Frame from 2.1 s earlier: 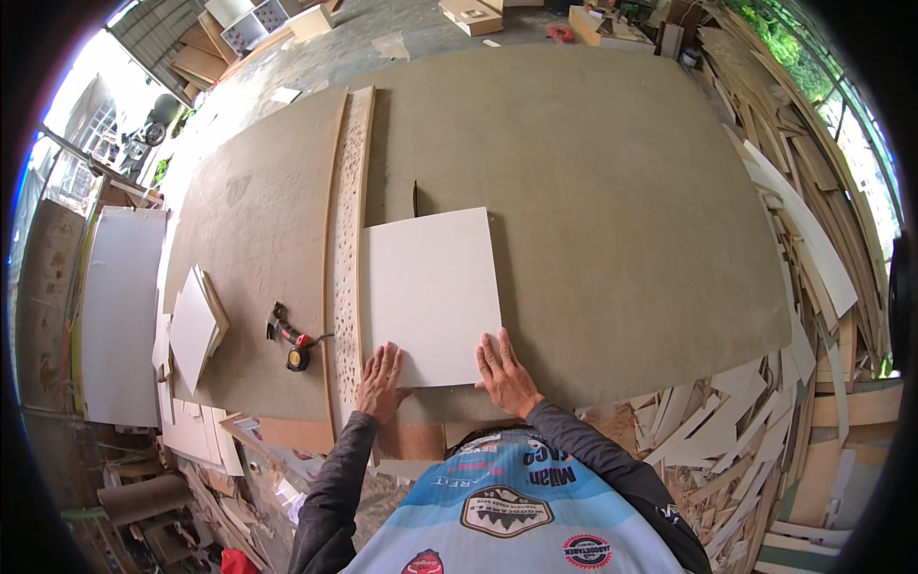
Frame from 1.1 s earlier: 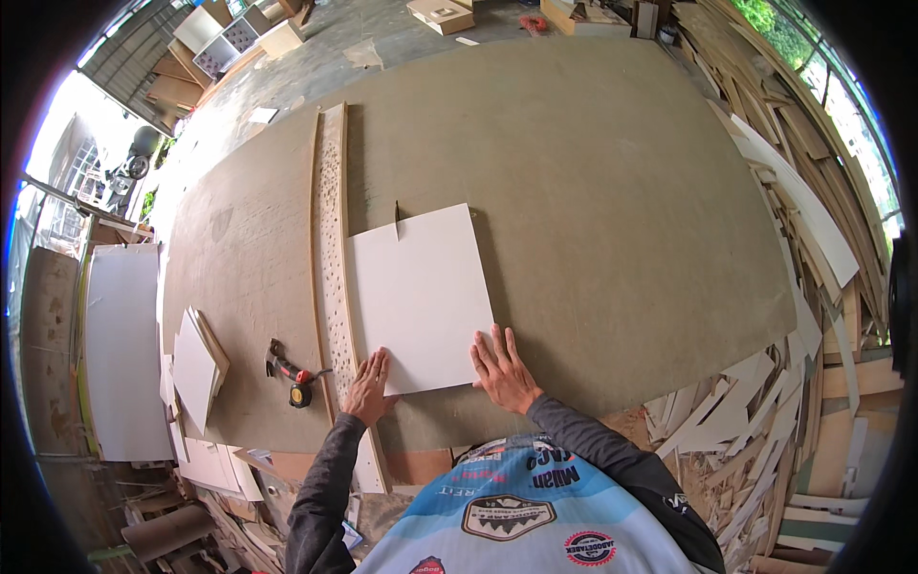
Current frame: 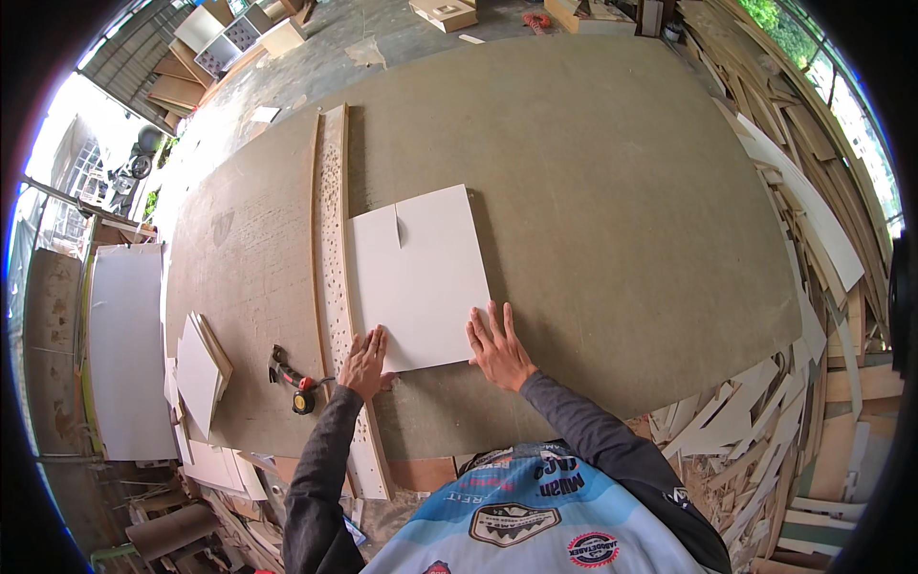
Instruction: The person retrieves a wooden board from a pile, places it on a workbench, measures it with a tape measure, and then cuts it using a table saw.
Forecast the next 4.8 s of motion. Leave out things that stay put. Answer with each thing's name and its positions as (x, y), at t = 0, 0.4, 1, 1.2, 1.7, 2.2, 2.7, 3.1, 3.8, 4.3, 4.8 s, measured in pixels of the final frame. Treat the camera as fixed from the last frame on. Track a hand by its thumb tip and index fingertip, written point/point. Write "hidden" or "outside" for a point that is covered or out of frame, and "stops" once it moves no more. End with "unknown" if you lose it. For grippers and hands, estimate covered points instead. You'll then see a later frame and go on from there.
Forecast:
white laminated board: (422, 278) (422, 267) (420, 259) (420, 257) (420, 253) (419, 248) (420, 244) (418, 241) (418, 236) (418, 232) hidden

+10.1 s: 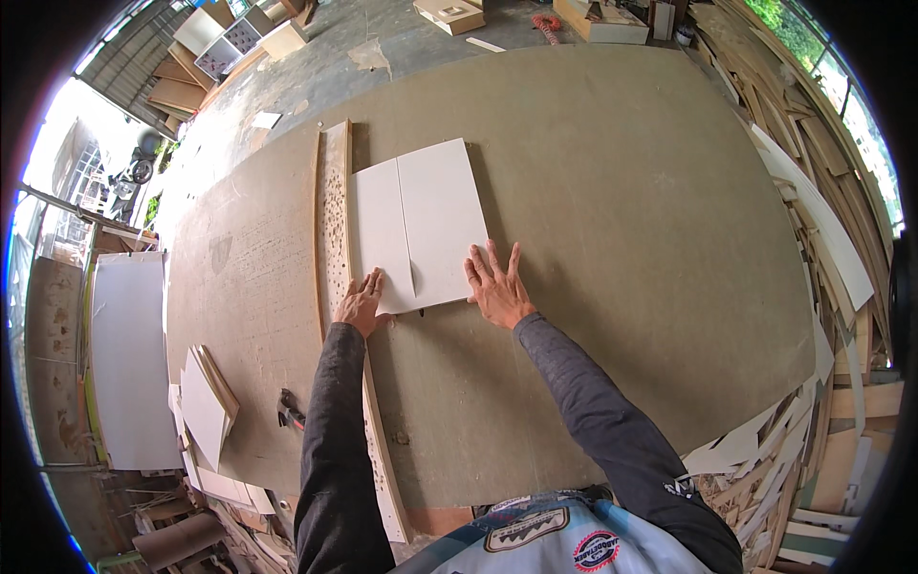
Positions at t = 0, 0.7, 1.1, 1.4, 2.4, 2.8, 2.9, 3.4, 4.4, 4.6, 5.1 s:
white laminated board: (422, 225) (423, 223) (424, 221) (426, 220) (474, 212) (477, 209) (476, 208) (478, 204) (499, 254) (533, 288) (550, 346)
narrow white panel: hidden hidden hidden hidden (377, 182) (373, 161) (363, 158) (268, 215) (258, 395) stops

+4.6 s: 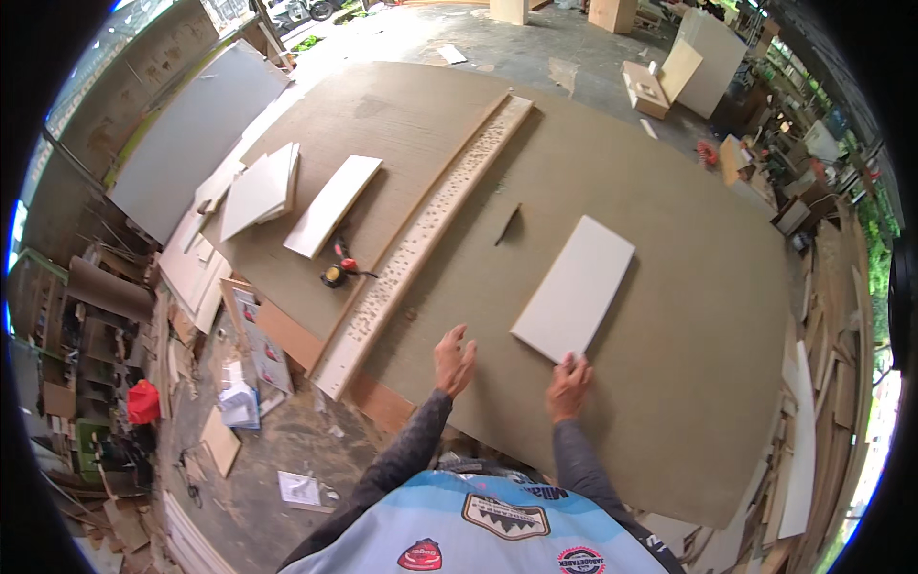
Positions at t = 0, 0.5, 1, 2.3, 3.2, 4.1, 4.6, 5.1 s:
white laminated board: (575, 290) (558, 336) (463, 373) (427, 320) (435, 301) (440, 288) (446, 280) (452, 270)
left hand: (473, 341)/(464, 326) (505, 387)/(482, 367) (397, 425)/(384, 408) (384, 391)/(414, 349) (392, 372)/(415, 319) (395, 357)/(419, 305) (399, 351)/(423, 298) (401, 342)/(427, 289)
right hand: (562, 370)/(571, 356) (544, 406)/(557, 395) (454, 461)/(471, 429) (414, 408)/(436, 375) (421, 393)/(443, 349) (425, 380)/(448, 338) (432, 371)/(453, 330) (438, 362)/(459, 321)

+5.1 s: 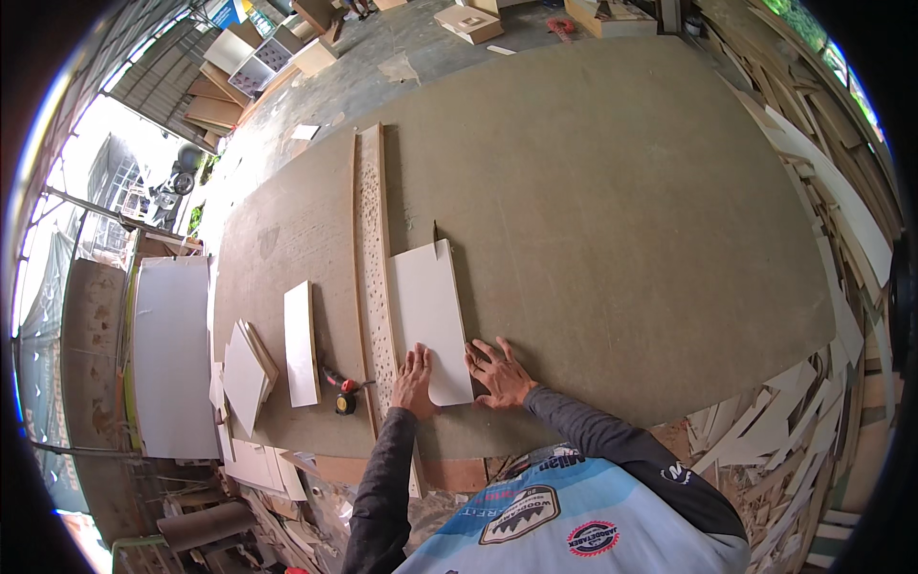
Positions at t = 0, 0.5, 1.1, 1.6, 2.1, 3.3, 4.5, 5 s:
white laminated board: (429, 320) (427, 313) (426, 302) (424, 293) (424, 282) (421, 261) (419, 248) (417, 240)
left hand: (438, 408)/(423, 350) (434, 401)/(421, 341) (430, 390)/(419, 329) (427, 378)/(418, 318) (424, 369)/(417, 307) (420, 346)/(414, 285) (417, 330)/(410, 269) (416, 320)/(410, 259)

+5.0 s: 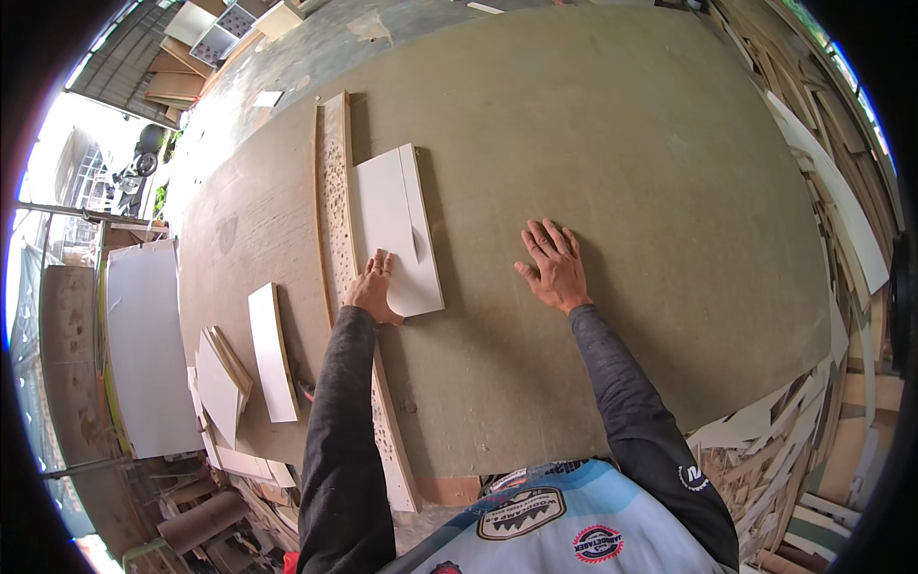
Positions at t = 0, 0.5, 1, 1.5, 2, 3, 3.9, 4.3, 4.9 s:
white laminated board: (394, 230) (393, 222) (394, 215) (394, 207) (392, 203) (381, 174) (521, 128) (537, 158) (574, 290)
thin white offcut strip: hidden hidden hidden hidden hidden (415, 191) (571, 205) (616, 203) (818, 289)
left hand: (396, 322)/(386, 252) (393, 313)/(384, 244) (393, 305)/(382, 237) (391, 298)/(382, 229) (389, 292)/(381, 224) (382, 254)/(375, 192) (548, 213)/(543, 161) (553, 249)/(557, 209) (618, 389)/(591, 349)

